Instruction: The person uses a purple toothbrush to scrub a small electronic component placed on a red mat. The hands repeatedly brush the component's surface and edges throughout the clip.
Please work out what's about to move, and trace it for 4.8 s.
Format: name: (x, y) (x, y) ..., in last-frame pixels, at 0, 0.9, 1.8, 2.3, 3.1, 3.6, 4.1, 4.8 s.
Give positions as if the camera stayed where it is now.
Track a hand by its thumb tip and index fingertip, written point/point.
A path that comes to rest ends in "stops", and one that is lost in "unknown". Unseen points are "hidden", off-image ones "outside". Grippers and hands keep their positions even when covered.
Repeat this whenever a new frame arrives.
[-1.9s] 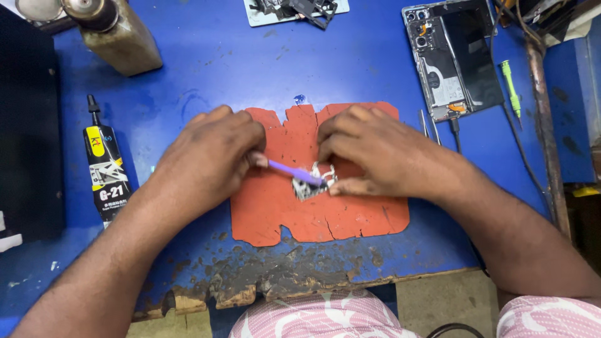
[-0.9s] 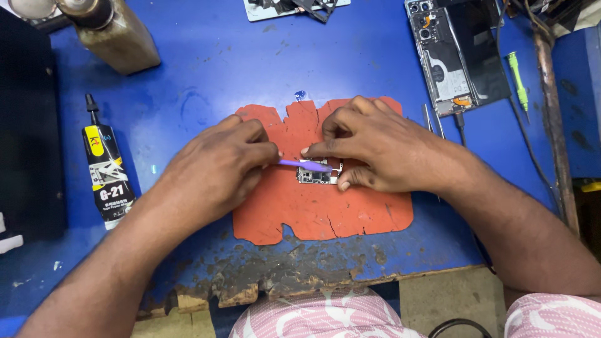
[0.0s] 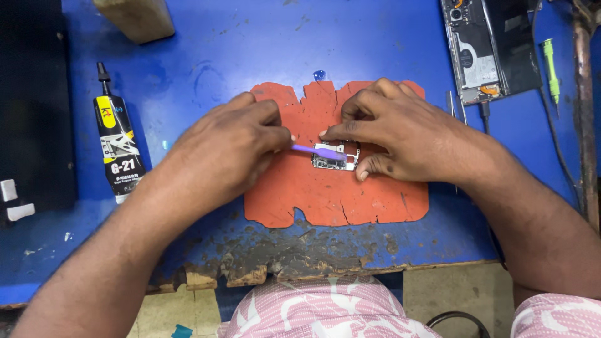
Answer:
purple toothbrush: (306, 149) (308, 157) (316, 162) (302, 152) (306, 158) (322, 157) (308, 147) (309, 157)
left hand: (273, 157)/(286, 147) (272, 162)/(287, 151) (276, 166)/(285, 159) (271, 155)/(282, 145) (271, 160)/(282, 150) (288, 157)/(294, 151) (276, 154)/(288, 142) (281, 162)/(288, 152)
right hand: (357, 185)/(324, 138) (357, 185)/(324, 137) (363, 176)/(329, 139) (362, 181)/(332, 140) (374, 184)/(332, 145) (369, 183)/(333, 143) stops

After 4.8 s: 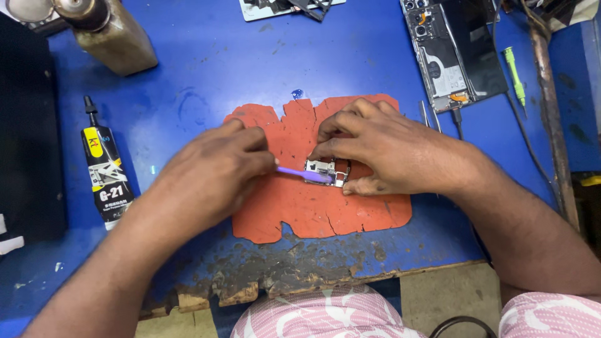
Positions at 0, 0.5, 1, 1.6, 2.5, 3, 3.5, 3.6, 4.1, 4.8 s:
purple toothbrush: (292, 172) (308, 180) (296, 176) (284, 168) (309, 172) (300, 169) (302, 177) (288, 173) (303, 179) (317, 172)
left hand: (265, 179)/(272, 169) (268, 186)/(274, 181) (269, 181)/(273, 175) (259, 175)/(264, 167) (269, 184)/(285, 172) (263, 177)/(279, 170) (256, 188)/(269, 177) (256, 177)/(270, 170) (266, 185)/(278, 172) (274, 181)/(288, 171)

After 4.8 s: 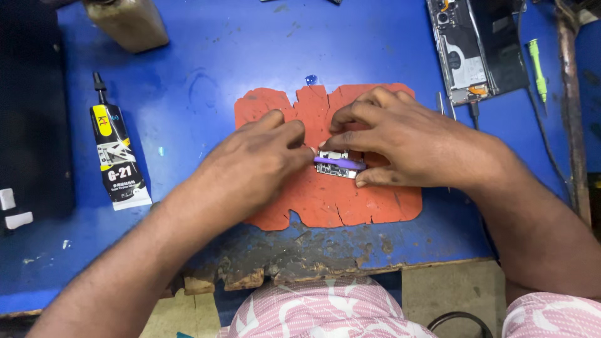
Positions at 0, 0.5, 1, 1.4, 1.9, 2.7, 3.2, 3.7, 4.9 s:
purple toothbrush: (328, 161) (296, 129) (343, 132) (337, 101) (384, 28) (400, 29) (378, 93) (358, 137) (323, 137)
small phone circuit board: (338, 163) (338, 164) (338, 164) (338, 164) (336, 165) (330, 152) (318, 142) stops
left hand: (283, 168)/(298, 159) (267, 140)/(284, 122) (337, 144)/(334, 136) (328, 131)/(340, 98) (324, 189)/(330, 143) (310, 170)/(311, 130) (320, 171)/(305, 119) (291, 159)/(327, 107) (306, 162)/(336, 95)
right hand: (363, 188)/(326, 145) (365, 146)/(351, 119) (351, 153)/(340, 102) (366, 142)/(362, 126) (387, 72)/(387, 57) (417, 54)/(409, 48) (389, 97)/(392, 85) (380, 138)/(370, 119) (357, 156)/(331, 147)

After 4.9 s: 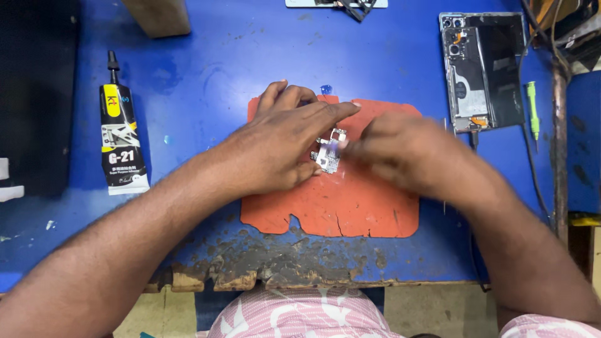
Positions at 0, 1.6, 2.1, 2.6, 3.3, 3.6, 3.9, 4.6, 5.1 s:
purple toothbrush: (335, 146) (381, 163) (381, 163) (381, 163) (356, 155) (366, 143) (355, 163) (360, 145) (343, 163)
left hand: (314, 169)/(354, 106) (316, 172)/(359, 104) (314, 173)/(361, 104) (315, 171)/(359, 104) (316, 172)/(360, 104) (316, 170)/(359, 101) (315, 170)/(360, 107) (311, 172)/(359, 112) (305, 160)/(359, 109)

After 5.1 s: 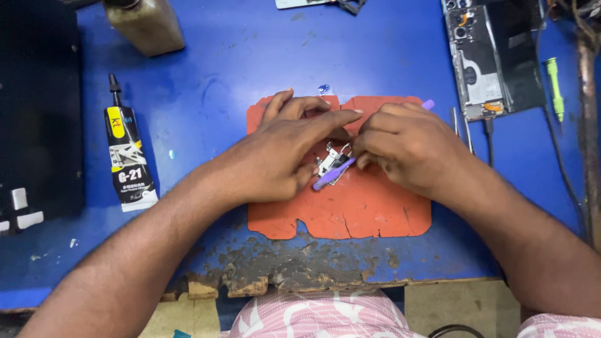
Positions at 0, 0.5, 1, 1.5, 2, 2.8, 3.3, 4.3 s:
purple toothbrush: (346, 165) (356, 145) (355, 146) (349, 165) (366, 144) (359, 159) (362, 146) (350, 167)
left hand: (306, 165)/(357, 109) (306, 152)/(357, 110) (305, 152)/(354, 111) (305, 149)/(356, 110) (310, 150)/(357, 113) (321, 155)/(355, 117) stops
right hand: (377, 148)/(369, 146) (374, 144)/(373, 142) (374, 149)/(367, 143) (381, 150)/(373, 147) (382, 143)/(377, 138) (394, 144)/(379, 141) (390, 143)/(379, 139) (385, 153)/(375, 151)

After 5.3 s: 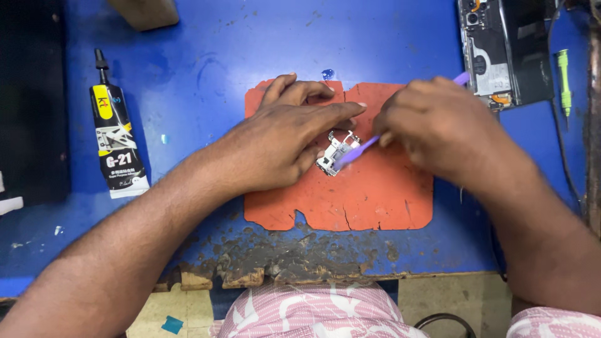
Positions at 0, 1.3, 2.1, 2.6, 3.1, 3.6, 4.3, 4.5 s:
purple toothbrush: (367, 145) (362, 139) (367, 141) (392, 118) (373, 133) (346, 147) (361, 139) (355, 140)
left hand: (322, 145)/(359, 108) (317, 145)/(358, 108) (327, 144)/(360, 108) (321, 167)/(362, 106) (332, 182)/(373, 102) (331, 183)/(373, 101) (327, 178)/(372, 88) (329, 179)/(373, 88)
right hand: (393, 138)/(382, 135) (385, 134)/(379, 127) (398, 128)/(386, 124) (417, 122)/(412, 108) (395, 140)/(388, 130) (391, 147)/(378, 138) (395, 144)/(383, 138) (394, 145)/(385, 138)

